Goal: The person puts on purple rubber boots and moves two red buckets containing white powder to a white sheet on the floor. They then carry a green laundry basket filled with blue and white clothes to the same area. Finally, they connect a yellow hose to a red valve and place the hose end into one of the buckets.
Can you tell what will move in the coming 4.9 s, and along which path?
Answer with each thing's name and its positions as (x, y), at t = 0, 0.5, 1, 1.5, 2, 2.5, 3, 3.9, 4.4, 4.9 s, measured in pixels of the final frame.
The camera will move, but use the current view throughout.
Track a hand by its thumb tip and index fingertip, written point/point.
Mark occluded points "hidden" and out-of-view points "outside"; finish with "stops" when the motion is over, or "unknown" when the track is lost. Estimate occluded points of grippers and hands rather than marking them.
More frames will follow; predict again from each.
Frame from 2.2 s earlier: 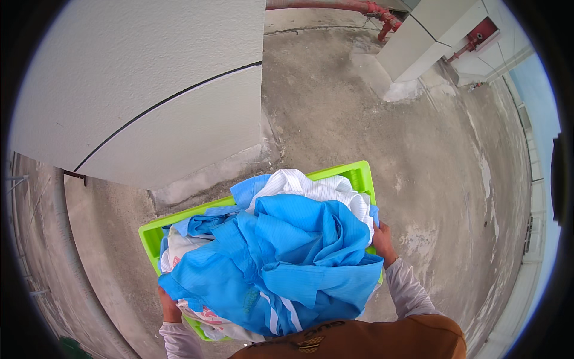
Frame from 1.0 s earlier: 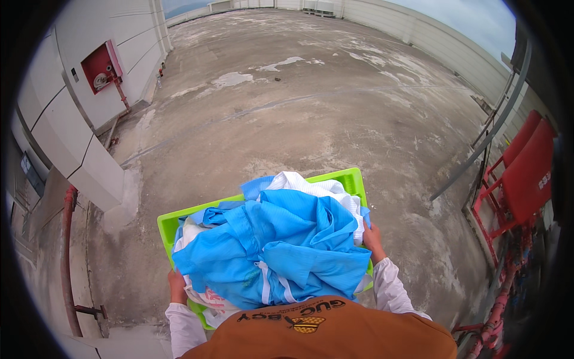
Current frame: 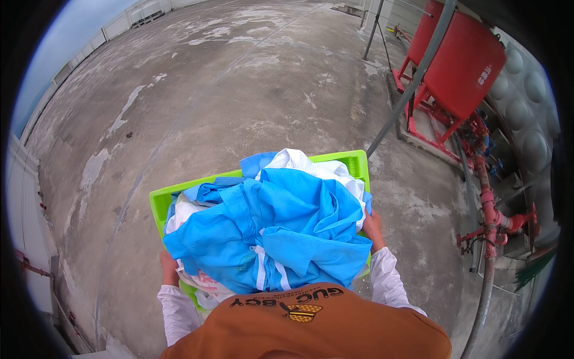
green laundry basket of blue and white clothes: (265, 229) (265, 141) (273, 94) (278, 67) (287, 48) (293, 34) (298, 26) (307, 18) (312, 15) (317, 13)
left hand: (172, 244)/(177, 245) (189, 134)/(192, 139) (213, 95)/(213, 100) (228, 62)/(226, 69) (245, 47)/(244, 51) (261, 28)/(260, 32) (270, 22)/(269, 25) (284, 14)/(283, 17) (292, 9)/(291, 12) (298, 9)/(298, 11)
right hand: (364, 207)/(362, 211) (350, 151)/(347, 155) (337, 96)/(337, 101) (329, 74)/(328, 78) (330, 51)/(331, 54) (327, 42)/(327, 44) (328, 30)/(328, 32) (331, 22)/(331, 24) (333, 20)/(333, 22) (337, 16)/(337, 17)

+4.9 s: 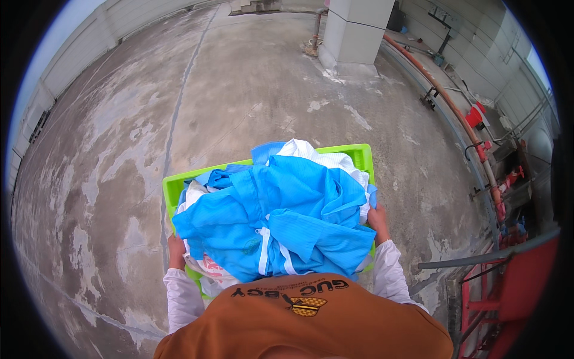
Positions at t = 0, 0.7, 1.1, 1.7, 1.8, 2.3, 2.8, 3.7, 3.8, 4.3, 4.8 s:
green laundry basket of blue and white clothes: (272, 217) (258, 106) (244, 77) (242, 47) (241, 46) (243, 28) (249, 20) (261, 8) (263, 7) (271, 4) (280, 1)
left hand: (179, 229)/(184, 231) (192, 107)/(193, 114) (188, 90)/(190, 98) (199, 51)/(198, 57) (197, 54)/(196, 59) (209, 29)/(209, 34) (219, 22)/(217, 26) (237, 8)/(237, 11) (240, 7)/(240, 9) (251, 3)/(251, 5) (259, 0)/(259, 2)
right hand: (368, 202)/(366, 204) (331, 109)/(330, 113) (302, 66)/(303, 71) (288, 42)/(287, 46) (284, 39)/(284, 43) (280, 26)/(280, 28) (279, 18)/(280, 20) (285, 8)/(286, 10) (287, 6)/(287, 8) (292, 6)/(293, 7) (298, 1)/(298, 3)

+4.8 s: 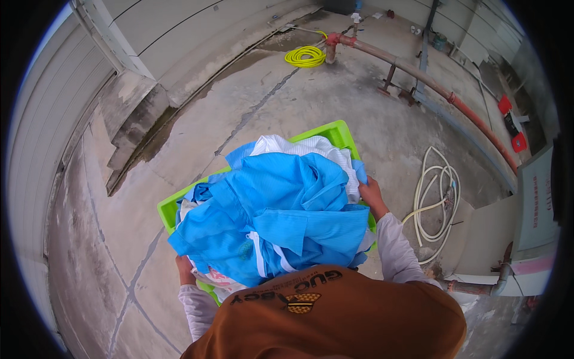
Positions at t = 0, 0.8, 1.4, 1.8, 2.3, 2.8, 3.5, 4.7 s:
green laundry basket of blue and white clothes: (269, 213) (249, 98) (247, 60) (248, 44) (251, 29) (258, 15) (270, 4) outside
left hand: (186, 249)/(189, 247) (181, 121)/(183, 124) (193, 76)/(195, 78) (196, 60)/(197, 63) (209, 38)/(211, 41) (223, 18)/(224, 20) (244, 3)/(245, 5) outside
right hand: (356, 180)/(357, 181) (316, 88)/(318, 92) (299, 51)/(302, 55) (292, 34)/(293, 37) (287, 22)/(290, 26) (288, 15)/(292, 18) (295, 4)/(298, 7) outside/(328, 2)

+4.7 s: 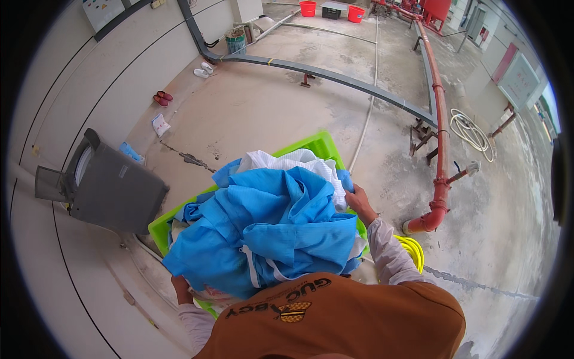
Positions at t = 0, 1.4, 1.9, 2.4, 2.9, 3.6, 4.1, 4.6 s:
green laundry basket of blue and white clothes: (262, 224) (288, 80) (291, 52) (287, 35) (285, 31) (301, 14) (314, 16) (330, 10)
left hand: (177, 266)/(182, 264) (223, 81)/(225, 84) (233, 60)/(233, 63) (238, 46)/(238, 48) unknown
right hand: (342, 189)/(343, 189) (352, 85)/(353, 90) (341, 49)/(342, 53) (323, 28)/(326, 31) (313, 23)/(316, 26) (328, 13)/(329, 16) (343, 12)/(345, 14) (354, 10)/(356, 14)

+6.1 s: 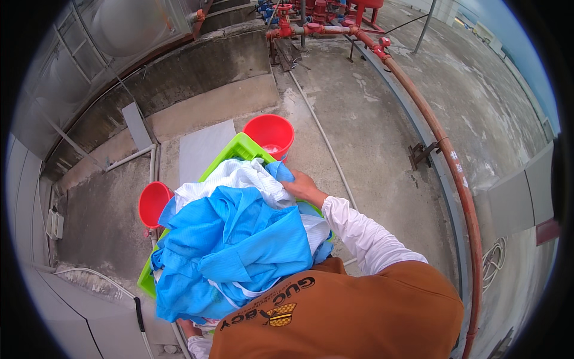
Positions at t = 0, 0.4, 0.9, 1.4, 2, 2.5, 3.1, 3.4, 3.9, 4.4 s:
green laundry basket of blue and white clothes: (236, 238) (216, 205) (201, 187) (198, 181) (192, 154) (194, 153) stops
red plastic bucket: (157, 205) (157, 205) (157, 205) (157, 205) (157, 205) (157, 205) (157, 205) (151, 208) (151, 168) (145, 154)
left hand: (179, 310)/(181, 305) (174, 291)/(176, 288) (160, 260)/(164, 258) (163, 253)/(173, 256) (187, 213)/(192, 211) (201, 215)/(201, 213) (167, 225)/(176, 234) (170, 230)/(175, 234) (164, 196)/(164, 197) (163, 206)/(164, 209)
right hand: (281, 184)/(287, 178) (250, 143)/(257, 139) (234, 126)/(239, 127) (216, 125)/(222, 129) (193, 107)/(197, 109) (189, 101)/(193, 100) (191, 136)/(188, 126) (207, 137)/(207, 132) (204, 142)/(201, 133) (182, 144)/(184, 136)

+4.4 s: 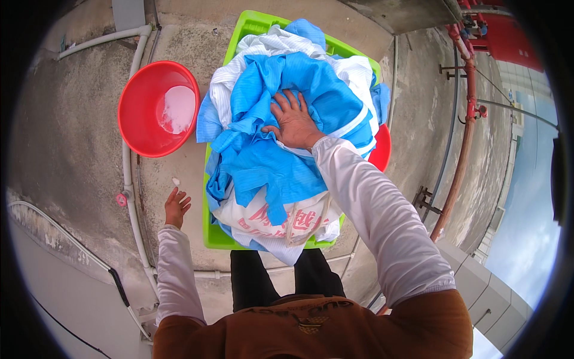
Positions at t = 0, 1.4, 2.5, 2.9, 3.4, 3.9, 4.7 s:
left hand: (180, 193)/(177, 188) (350, 254)/(349, 245) (377, 251)/(374, 246) (381, 276)/(379, 272) (363, 297)/(362, 293) (353, 304)/(351, 301) (347, 335)/(345, 332)
right hand: (267, 130)/(270, 104) (315, 294)/(315, 288) (305, 311)/(304, 308) (305, 311)/(301, 309) (280, 324)/(277, 320) (301, 342)/(299, 338) (294, 338)/(289, 333)

